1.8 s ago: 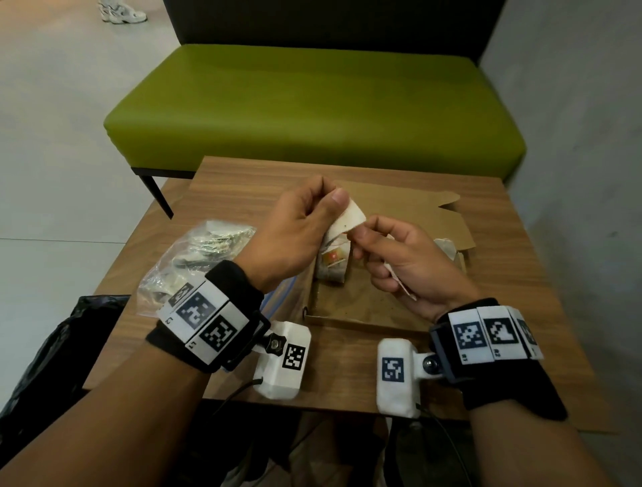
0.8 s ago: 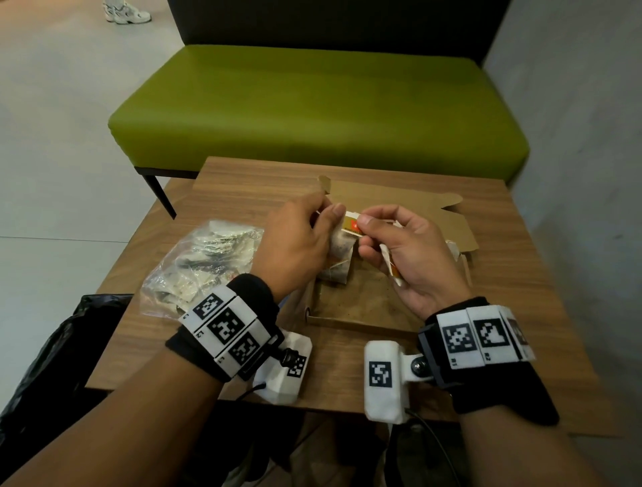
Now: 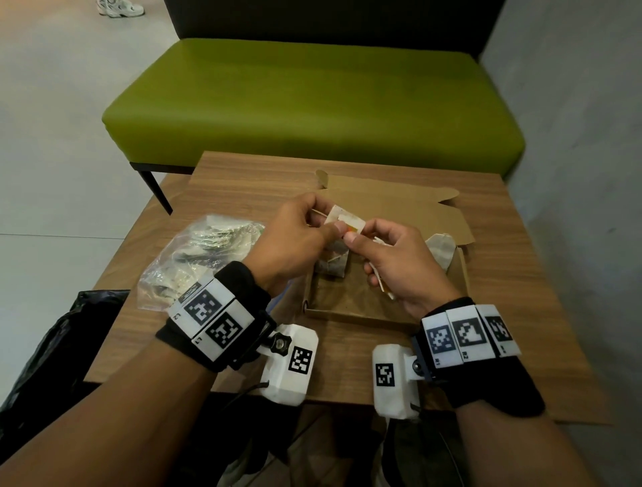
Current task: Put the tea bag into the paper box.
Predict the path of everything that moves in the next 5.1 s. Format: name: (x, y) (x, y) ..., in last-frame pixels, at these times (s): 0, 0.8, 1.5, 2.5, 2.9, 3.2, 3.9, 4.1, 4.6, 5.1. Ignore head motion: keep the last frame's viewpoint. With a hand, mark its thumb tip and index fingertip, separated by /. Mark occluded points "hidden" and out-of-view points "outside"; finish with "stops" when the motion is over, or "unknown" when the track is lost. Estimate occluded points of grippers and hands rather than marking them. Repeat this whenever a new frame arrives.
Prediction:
white tea bag with orange tag: (343, 223) (332, 264) (334, 266) (338, 262) (340, 260) (340, 260) (340, 260) (340, 260) hidden hidden
white tea bag with orange tag: hidden hidden hidden (378, 232) (361, 220) (371, 216) (359, 205) (352, 218) (341, 266) (338, 267)
white tea bag with orange tag: (382, 275) (366, 289) (375, 285) (403, 215) (398, 238) (395, 240) (397, 229) (390, 234) (373, 264) (370, 259)
left hand: (345, 222)/(342, 217) (325, 248)/(316, 243) (327, 248)/(319, 245) (393, 243)/(379, 226) (361, 212)/(359, 212) (355, 192)/(359, 188) (350, 194)/(348, 196) (356, 216)/(348, 208) (334, 236)/(323, 238) (326, 249)/(320, 240)
right hand: (347, 235)/(351, 241) (332, 257)/(341, 259) (339, 243)/(352, 251) (384, 213)/(389, 193) (384, 206)/(390, 213) (377, 208)/(379, 214) (366, 212)/(361, 211) (358, 224)/(358, 221) (341, 265)/(347, 262) (341, 261)/(350, 253)

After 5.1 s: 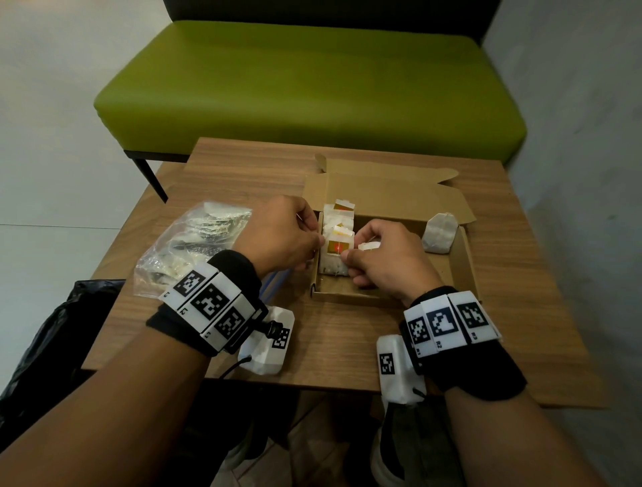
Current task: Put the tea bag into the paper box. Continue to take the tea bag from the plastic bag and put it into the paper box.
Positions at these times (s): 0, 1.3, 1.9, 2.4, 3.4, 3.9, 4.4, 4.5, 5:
clear zip plastic bag of tea bags: (193, 243) (193, 243) (193, 243) (193, 243) (193, 243) (193, 243) (206, 262) (207, 259) (198, 256)
white tea bag with orange tag: (369, 246) (355, 222) (357, 220) (346, 249) (339, 268) (337, 265) stops
left hand: (324, 236)/(318, 227) (359, 217)/(348, 215) (357, 223)/(348, 221) (332, 198)/(320, 216) (331, 239)/(321, 238) (245, 172)/(242, 193) (172, 219)/(172, 210) (168, 222)/(176, 219) (175, 248)/(159, 252)
right hand: (340, 249)/(349, 241) (356, 223)/(346, 223) (361, 222)/(356, 220) (350, 242)/(350, 244) (342, 265)/(355, 251) (291, 264)/(300, 267) (235, 274)/(247, 275) (230, 274)/(244, 287) (241, 274)/(233, 283)

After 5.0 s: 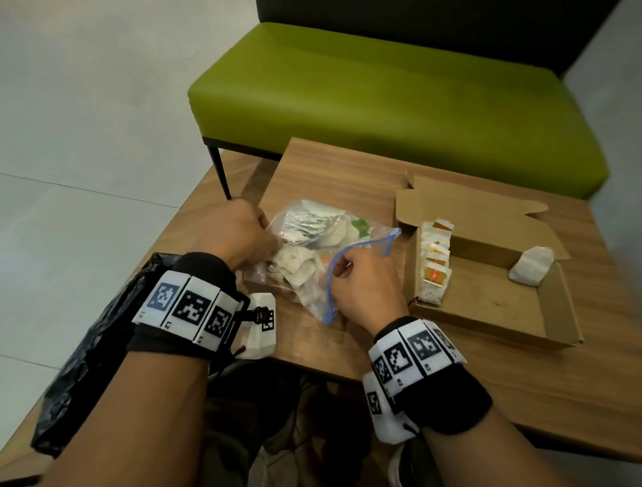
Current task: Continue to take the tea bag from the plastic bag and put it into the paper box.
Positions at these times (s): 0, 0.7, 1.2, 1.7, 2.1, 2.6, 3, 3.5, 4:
clear zip plastic bag of tea bags: (313, 251) (328, 242) (328, 239) (325, 239) (327, 234) (333, 237) (356, 235) stops
bunch of white tea bags: hidden hidden hidden (363, 246) (378, 261) (392, 266) (429, 256) (480, 260) (509, 268)
left hand: (283, 240)/(270, 241) (298, 221)/(297, 235) (293, 215)/(296, 224) (278, 212)/(282, 220) (276, 216)/(282, 221) (276, 215)/(283, 220) (323, 167)/(311, 167) (487, 236)/(491, 206) (493, 236)/(498, 220)
right hand: (339, 273)/(334, 281) (336, 249)/(325, 241) (315, 242)/(323, 237) (326, 257)/(337, 241) (354, 241)/(354, 229) (371, 255)/(380, 238) (410, 222)/(416, 224) (497, 205)/(453, 218) (506, 227)/(496, 225)

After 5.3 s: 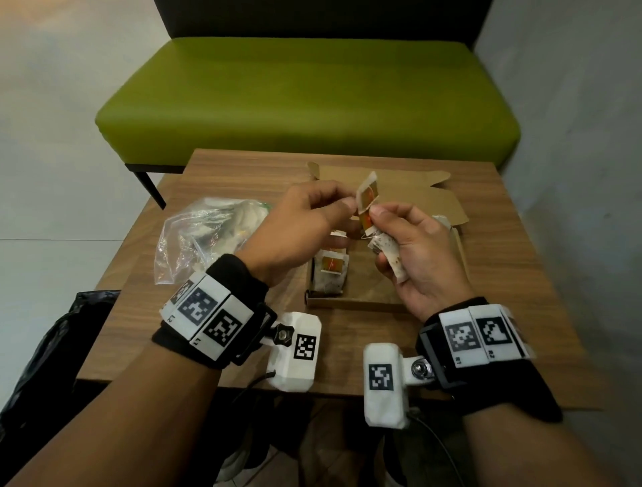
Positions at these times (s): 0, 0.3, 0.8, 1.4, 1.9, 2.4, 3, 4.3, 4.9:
bunch of white tea bags: (387, 250) (387, 252) (408, 248) (379, 289) (372, 290) (370, 286) (375, 257) (412, 245) (395, 252)
white tea bag with orange tag: (367, 193) (355, 191) (340, 217) (327, 275) (327, 276) (327, 273) (329, 279) stops
white tea bag with orange tag: hidden hidden hidden hidden hidden hidden hidden (397, 210) (365, 202)
left hand: (357, 200)/(369, 208) (343, 189)/(355, 201) (328, 203)/(331, 204) (321, 254)/(323, 254) (324, 253)/(322, 253) (325, 250)/(321, 247) (359, 229)/(355, 222) (375, 204)/(372, 200) (370, 202)/(379, 202)
right hand: (369, 209)/(375, 210) (365, 217)/(369, 208) (393, 213)/(395, 208) (353, 263)/(346, 261) (347, 267)/(333, 265) (345, 257)/(334, 245) (369, 207)/(355, 224) (420, 192)/(396, 194) (377, 208)/(381, 206)

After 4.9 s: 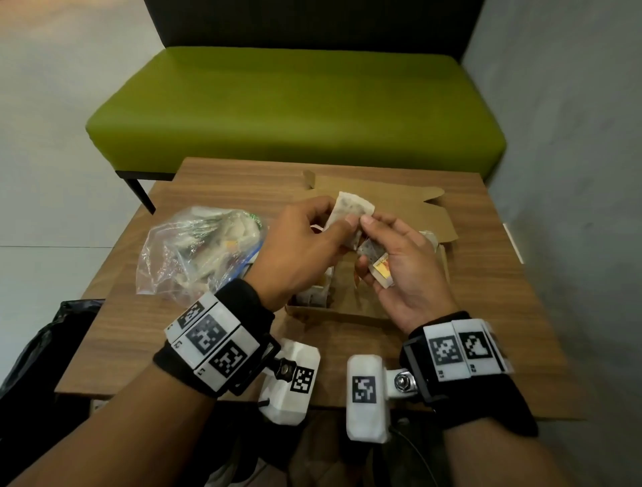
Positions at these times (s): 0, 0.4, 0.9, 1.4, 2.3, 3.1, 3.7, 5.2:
bunch of white tea bags: (378, 263) (377, 264) (363, 273) (368, 268) (357, 273) (366, 265) (377, 261) (360, 268)
white tea bag with orange tag: (349, 214) (350, 221) (337, 215) (325, 228) (339, 210) (340, 220) (345, 231) (307, 274)
left hand: (354, 214)/(363, 214) (344, 206)/(354, 216) (340, 202)/(345, 210) (321, 197)/(328, 227) (347, 215)/(345, 202) (333, 217)/(336, 227) (337, 231)/(344, 253) (319, 270)/(314, 263)
right hand: (361, 220)/(364, 218) (362, 225)/(363, 219) (344, 239)/(338, 228) (358, 229)/(346, 233) (341, 233)/(335, 247) (349, 220)/(342, 239) (360, 213)/(348, 225) (317, 274)/(327, 264)

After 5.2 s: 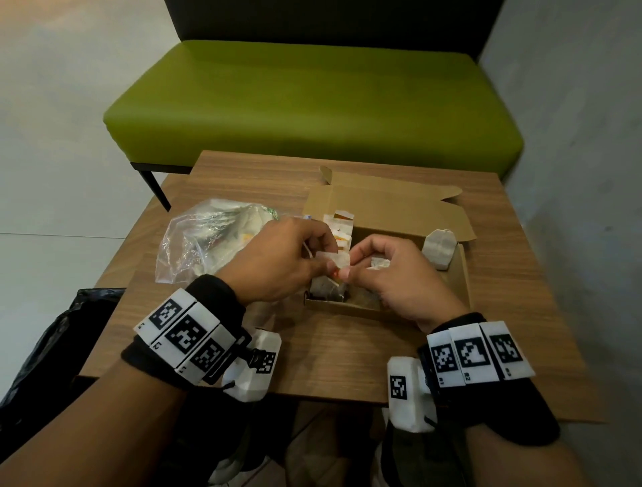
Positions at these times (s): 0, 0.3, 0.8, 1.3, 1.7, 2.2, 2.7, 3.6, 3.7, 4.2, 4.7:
bunch of white tea bags: (380, 264) (371, 279) (378, 275) (385, 270) (387, 277) (388, 253) (381, 262) (381, 271) (381, 272) (381, 278) (379, 263)
white tea bag with orange tag: (332, 267) (326, 285) (325, 285) (327, 288) (328, 290) (328, 290) (328, 290) hidden hidden hidden hidden
white tea bag with orange tag: hidden hidden hidden hidden (370, 253) (354, 234) (343, 256) (327, 285) (327, 285) (329, 283) (339, 287)
left hand: (339, 265)/(334, 258) (330, 270)/(330, 262) (330, 265)/(332, 257) (379, 261)/(368, 245) (363, 247)/(357, 242) (353, 229)/(350, 228) (339, 252)/(335, 250) (321, 270)/(319, 273) (321, 269)/(319, 271) (323, 272)/(321, 243) (331, 271)/(325, 250)
right hand: (337, 269)/(347, 259) (330, 292)/(341, 296) (328, 296)/(342, 303) (399, 191)/(359, 237) (385, 200)/(352, 237) (356, 243)/(351, 240) (340, 265)/(340, 263) (328, 301)/(340, 299) (327, 298)/(340, 296) (375, 217)/(359, 256) (355, 259)/(353, 258)

